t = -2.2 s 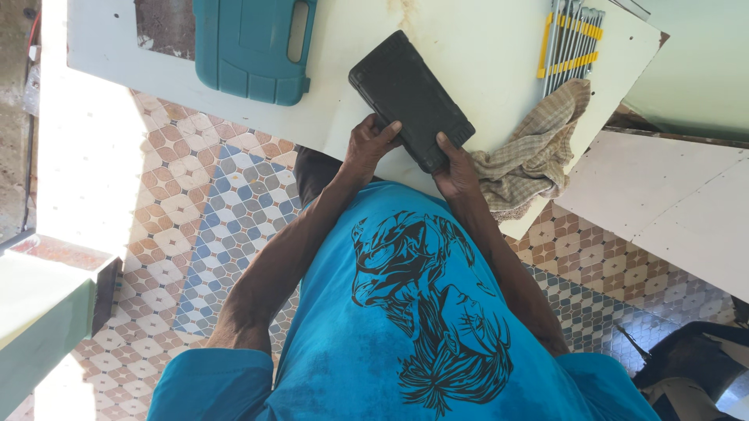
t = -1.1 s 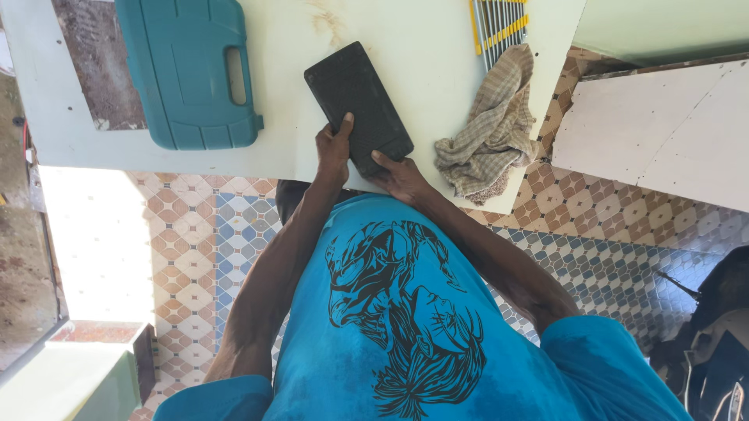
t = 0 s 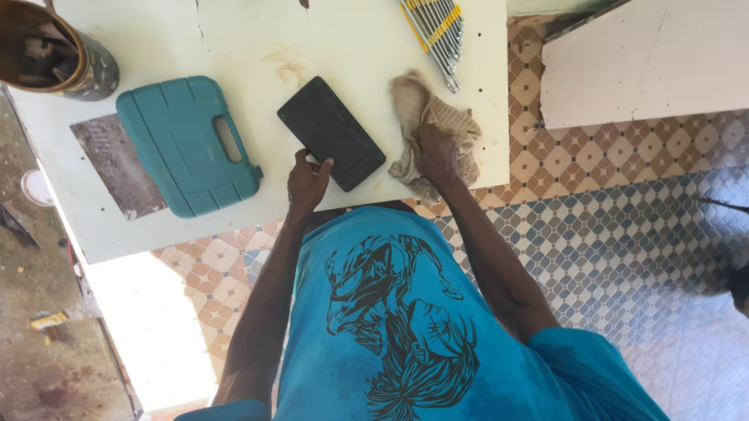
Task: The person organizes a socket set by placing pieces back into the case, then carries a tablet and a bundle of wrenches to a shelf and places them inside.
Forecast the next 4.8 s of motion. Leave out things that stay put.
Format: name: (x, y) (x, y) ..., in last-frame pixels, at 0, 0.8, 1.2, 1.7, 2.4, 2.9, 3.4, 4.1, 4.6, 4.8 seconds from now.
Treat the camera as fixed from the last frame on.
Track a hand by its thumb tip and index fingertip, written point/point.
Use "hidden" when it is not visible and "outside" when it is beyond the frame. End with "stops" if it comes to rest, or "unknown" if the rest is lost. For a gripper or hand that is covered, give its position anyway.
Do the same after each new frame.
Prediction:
black plastic tool case: (331, 133) (324, 136) (338, 159) (489, 195) (722, 281) outside outside outside outside outside
left hand: (330, 160)/(306, 151) (322, 148)/(313, 148) (323, 161)/(327, 161) (443, 193)/(432, 182) (653, 255)/(636, 251) (739, 236)/(713, 232) outside outside outside outside
right hand: (413, 137)/(419, 130) (341, 146)/(362, 123) (338, 167)/(360, 158) (471, 207)/(474, 186) (650, 281)/(646, 271) (723, 260)/(716, 252) outside outside outside outside

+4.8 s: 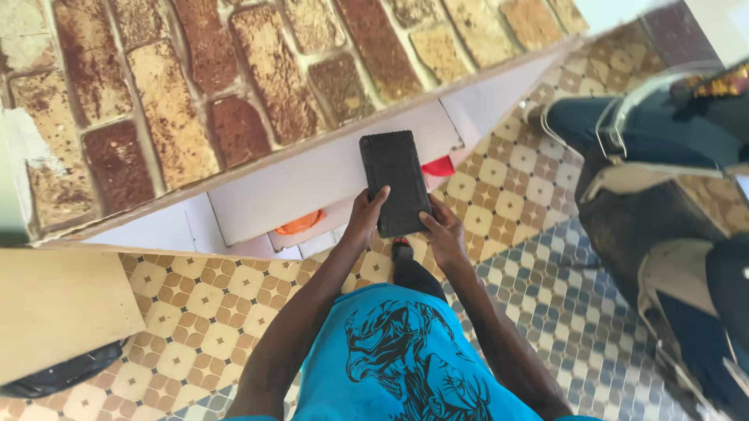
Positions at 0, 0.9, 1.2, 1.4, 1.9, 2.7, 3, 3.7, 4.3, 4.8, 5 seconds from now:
black plastic tool case: (396, 182) (437, 129) (426, 128) (407, 129) (383, 160) hidden hidden hidden hidden hidden hidden
left hand: (386, 189)/(390, 188) (440, 147)/(398, 128) (438, 156)/(397, 130) (419, 181)/(387, 151) (281, 371)/(269, 368) outside outside outside outside outside outside
right hand: (422, 215)/(425, 196) (437, 144)/(450, 119) (444, 155)/(444, 134) (432, 162)/(441, 137) (302, 329)/(287, 314) outside/(26, 420) outside outside outside outside outside

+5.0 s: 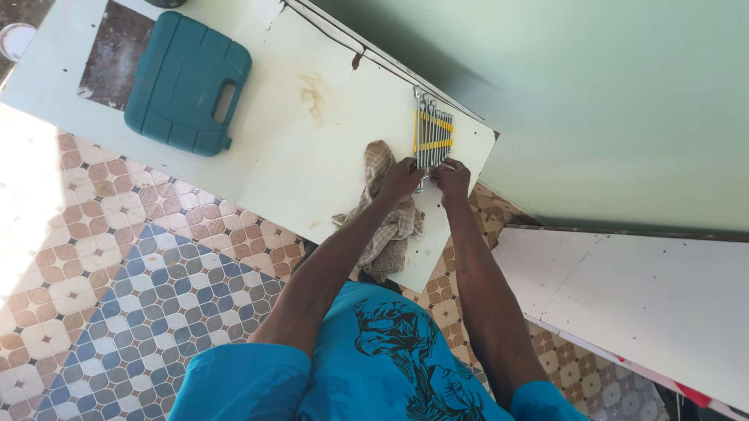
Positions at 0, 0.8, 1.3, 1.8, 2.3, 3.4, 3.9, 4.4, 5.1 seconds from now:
wrench set in yellow holder: (433, 133) (413, 169) (426, 178) (447, 204) (511, 293) outside outside outside (683, 388)
left hand: (426, 169)/(417, 164) (408, 193)/(407, 195) (415, 192)/(408, 208) (429, 211)/(434, 216) (507, 290)/(512, 292) (623, 404)/(621, 403) outside outside (672, 364)/(664, 360)
right hand: (433, 167)/(444, 159) (425, 185)/(425, 182) (433, 201)/(432, 195) (445, 234)/(447, 224) (507, 320)/(508, 309) outside outside outside (701, 409)/(700, 402)

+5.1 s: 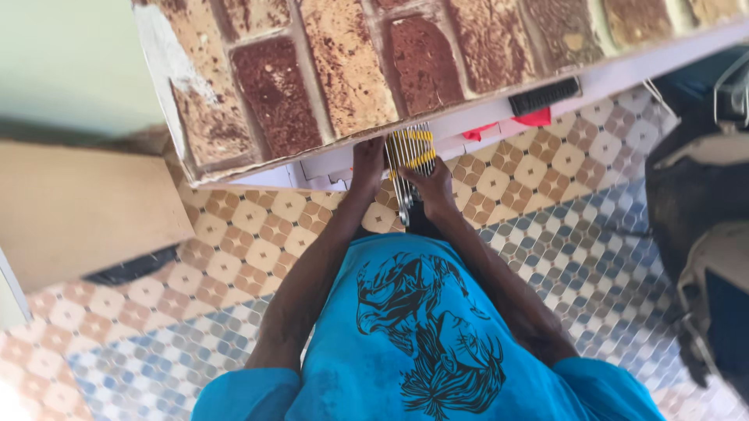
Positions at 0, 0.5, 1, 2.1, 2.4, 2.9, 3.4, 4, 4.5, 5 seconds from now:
wrench set in yellow holder: (411, 152) (404, 137) (374, 135) (323, 146) (308, 150) (312, 142) (308, 143) (308, 139) (306, 135) (304, 128)
left hand: (382, 136)/(386, 135) (373, 116)/(373, 123) (337, 103)/(325, 103) (321, 131)/(319, 123) (319, 161)/(299, 149) (343, 166)/(314, 151) (354, 173)/(320, 160) (371, 180)/(339, 164) (377, 176)/(341, 162) (377, 193)/(344, 182)
right hand: (401, 171)/(412, 159) (406, 130)/(409, 119) (372, 125)/(377, 110) (326, 124)/(326, 119) (305, 135)/(308, 134) (315, 133)/(313, 127) (317, 130)/(314, 125) (317, 126)/(312, 117) (313, 126)/(311, 119) (312, 124)/(307, 99)

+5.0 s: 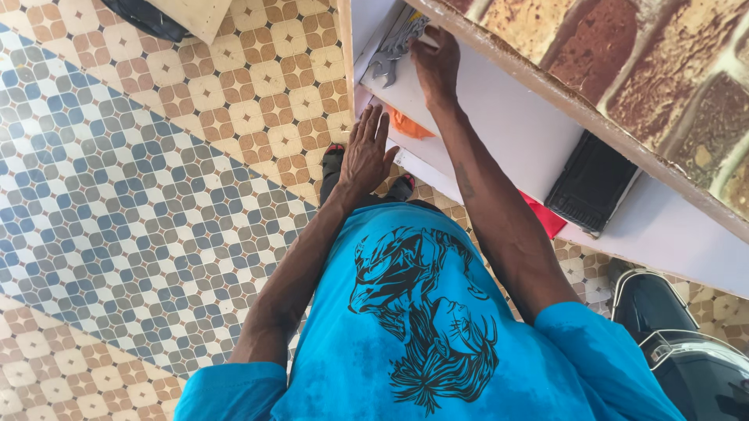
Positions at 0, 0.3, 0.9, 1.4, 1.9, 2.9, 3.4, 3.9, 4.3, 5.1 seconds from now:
wrench set in yellow holder: (400, 39) (398, 35) (419, 30) (433, 43) (425, 62) hidden hidden (425, 23) (434, 57) (447, 86)
left hand: (397, 149)/(383, 112) (396, 135)/(379, 96) (393, 111)/(378, 72) (417, 41)/(407, 31) (428, 36)/(425, 44) (414, 40)/(407, 18) (416, 43)/(419, 44) (411, 44)/(412, 29) (418, 67)/(416, 46) (426, 72)/(424, 71)
right hand: (410, 43)/(426, 21) (408, 25)/outside (424, 26)/(426, 23) (442, 50)/(438, 42) (443, 41)/(431, 48) (428, 23)/(421, 32) unknown

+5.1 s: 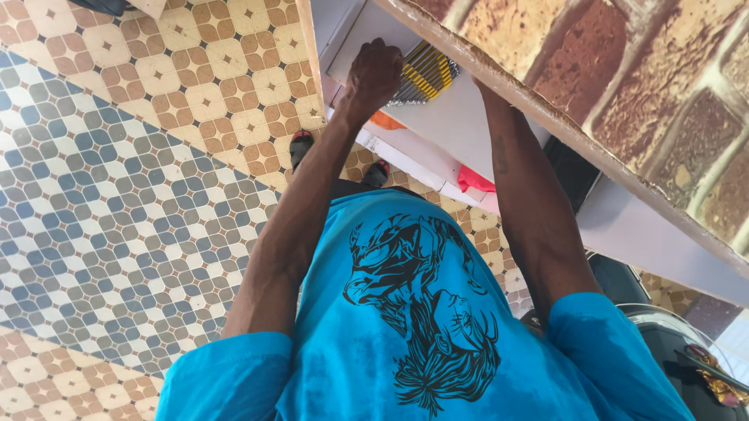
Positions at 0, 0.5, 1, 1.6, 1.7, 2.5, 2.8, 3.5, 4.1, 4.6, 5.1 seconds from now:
wrench set in yellow holder: (424, 74) (432, 83) (434, 87) (436, 81) (433, 71) (423, 82) (414, 74) (403, 28) (388, 19) (383, 29) (379, 32)
left hand: (402, 60)/(399, 58) (418, 56)/(420, 48) (419, 60)/(423, 50) (415, 67)/(413, 51) (419, 70)/(408, 50) (400, 69)/(401, 69) (394, 58)/(393, 55) (417, 46)/(389, 30) (387, 46)/(372, 15) (378, 66)/(357, 24) (368, 94)/(342, 54)
right hand: (473, 46)/(480, 43) (461, 54)/(471, 52) (476, 49)/(486, 51) (500, 21)/(508, 28) (498, 17)/(504, 26) (433, 45)/(455, 46) unknown

